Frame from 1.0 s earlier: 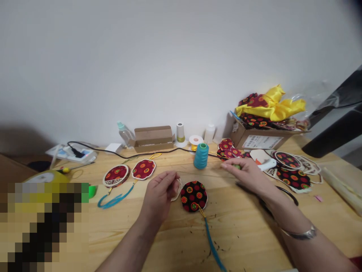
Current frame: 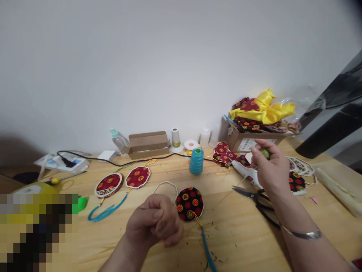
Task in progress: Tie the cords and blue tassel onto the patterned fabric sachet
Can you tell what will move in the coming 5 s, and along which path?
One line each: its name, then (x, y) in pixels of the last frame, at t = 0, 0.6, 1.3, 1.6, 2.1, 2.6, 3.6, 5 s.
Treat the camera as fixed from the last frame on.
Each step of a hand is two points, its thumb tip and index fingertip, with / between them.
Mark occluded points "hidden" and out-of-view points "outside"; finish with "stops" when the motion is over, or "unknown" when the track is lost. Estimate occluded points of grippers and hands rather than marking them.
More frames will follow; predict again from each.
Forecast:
small ball of olive green cord: (265, 154) (248, 167) (219, 190) (222, 194) (221, 189) (227, 181) stops
length of thin olive green cord: (226, 196) (214, 214) (188, 178) (200, 158) (198, 149) (197, 152) (202, 148) (216, 154)
left hand: (161, 211)/(154, 229) (169, 187)/(171, 199) (176, 183)/(180, 185) (199, 168)/(204, 153) (192, 153)/(194, 158) (198, 155)/(205, 155) (201, 158)/(204, 167) (200, 159)/(198, 163)
right hand: (252, 147)/(257, 140) (216, 191)/(211, 190) (200, 173)/(202, 184) (200, 159)/(209, 174) (207, 150)/(213, 161) (202, 144)/(200, 149) (208, 133)/(208, 140) (237, 138)/(237, 144)

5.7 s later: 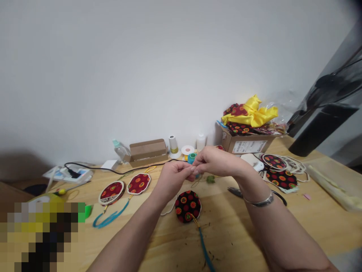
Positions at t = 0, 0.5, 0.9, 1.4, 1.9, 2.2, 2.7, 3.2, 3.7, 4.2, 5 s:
length of thin olive green cord: (194, 174) (194, 174) (191, 163) (189, 161) (191, 161) (191, 159) (194, 158) (193, 158) (194, 159) (194, 160) (189, 164)
left hand: (197, 168)/(198, 174) (193, 164)/(194, 173) (191, 161)/(194, 165) (192, 161)/(196, 165) (192, 162)/(195, 167) (194, 162)/(194, 167) (193, 163)/(194, 169) (194, 163)/(195, 170) (195, 164)/(196, 171) (195, 165)/(197, 171) (189, 163)/(191, 169)
right hand: (196, 172)/(199, 176) (196, 170)/(196, 174) (194, 164)/(198, 168) (186, 151)/(194, 158) (188, 149)/(191, 154) (190, 148)/(190, 148) (191, 145)/(191, 145) (191, 145)/(191, 145) (191, 144)/(192, 144) (190, 145)/(190, 145) (194, 154)/(184, 151)

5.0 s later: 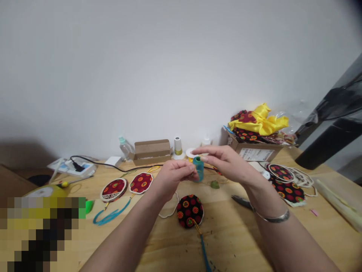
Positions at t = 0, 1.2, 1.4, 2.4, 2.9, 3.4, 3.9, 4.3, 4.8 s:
length of thin olive green cord: (197, 168) (198, 170) (200, 167) (205, 167) (207, 167) (210, 172) (211, 172) (212, 173) (209, 170)
left hand: (197, 167)/(198, 173) (196, 167)/(198, 174) (194, 163)/(195, 169) (199, 168)/(200, 173) (203, 172)/(203, 177) (208, 175)/(207, 181) (209, 175)/(206, 179) (211, 181)/(210, 184) (211, 180)/(212, 181)
right hand: (203, 158)/(192, 154) (203, 178)/(196, 176) (204, 172)/(197, 164) (209, 164)/(211, 169) (215, 158)/(210, 161) (215, 159)/(217, 164) (218, 157)/(221, 162) (219, 157)/(221, 162) (217, 157)/(213, 157)

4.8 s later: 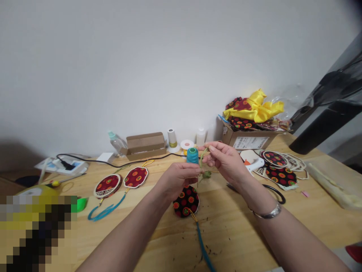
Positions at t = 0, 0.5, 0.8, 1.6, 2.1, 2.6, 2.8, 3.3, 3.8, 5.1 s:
black-handled scissors: (271, 193) (271, 193) (252, 196) (223, 177) (210, 173) (210, 173) (214, 183) (231, 200) stops
length of thin olive green cord: (202, 161) (199, 165) (188, 159) (190, 159) (190, 159) (190, 159) (185, 155) (191, 173) (197, 173) (194, 167)
left hand: (204, 171)/(205, 171) (190, 155)/(192, 156) (188, 154)/(190, 154) (190, 155)/(191, 154) (192, 156)/(195, 155) (192, 156)/(194, 156) (187, 152)/(187, 153) (192, 164)/(195, 165) (194, 177)/(198, 186) (188, 172)/(191, 179)
right hand: (209, 147)/(206, 148) (227, 170)/(231, 178) (259, 200)/(255, 196) (222, 184)/(221, 170) (210, 178)/(219, 170) (208, 180)/(220, 172) (215, 194)/(224, 183) (243, 198)/(240, 198) (197, 156)/(187, 155) (201, 162)/(200, 164)

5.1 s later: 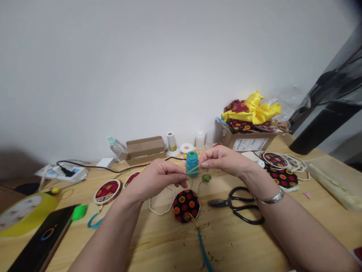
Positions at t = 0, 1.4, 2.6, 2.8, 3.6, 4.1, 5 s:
length of thin olive green cord: (193, 171) (195, 165) (182, 193) (182, 191) (179, 181) (171, 173) (176, 177)
left hand: (187, 176)/(191, 183) (192, 178)/(192, 189) (183, 179)/(186, 180) (184, 179)/(186, 180) (180, 178)/(182, 179) (174, 175)/(175, 175) (178, 177)/(180, 178)
right hand: (200, 167)/(200, 168) (202, 154)/(210, 161) (189, 203)/(190, 209) (187, 206)/(190, 210) (186, 208)/(188, 211) (200, 190)/(204, 196) (196, 187)/(197, 192)

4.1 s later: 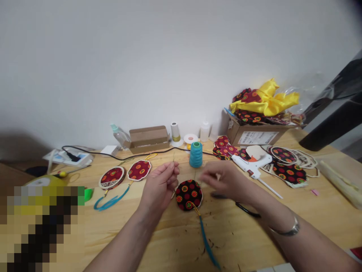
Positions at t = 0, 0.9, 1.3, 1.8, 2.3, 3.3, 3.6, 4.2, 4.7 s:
length of thin olive green cord: (174, 162) (179, 166) (179, 166) (179, 167) (185, 173) (186, 176) (189, 174) (193, 174) (195, 175)
left hand: (177, 164)/(178, 165) (182, 166)/(183, 168) (182, 167)/(183, 168) (181, 166)/(183, 168) (184, 168)/(185, 171) (186, 170)/(188, 172) (189, 171)/(191, 178) (194, 176)/(196, 183) (196, 178)/(198, 184)
right hand: (203, 180)/(207, 187) (199, 178)/(199, 182) (194, 181)/(199, 184) (195, 180)/(198, 184) (196, 173)/(195, 176) (191, 183)/(190, 186) (192, 173)/(192, 171) (196, 171)/(195, 174) (198, 168)/(196, 174)

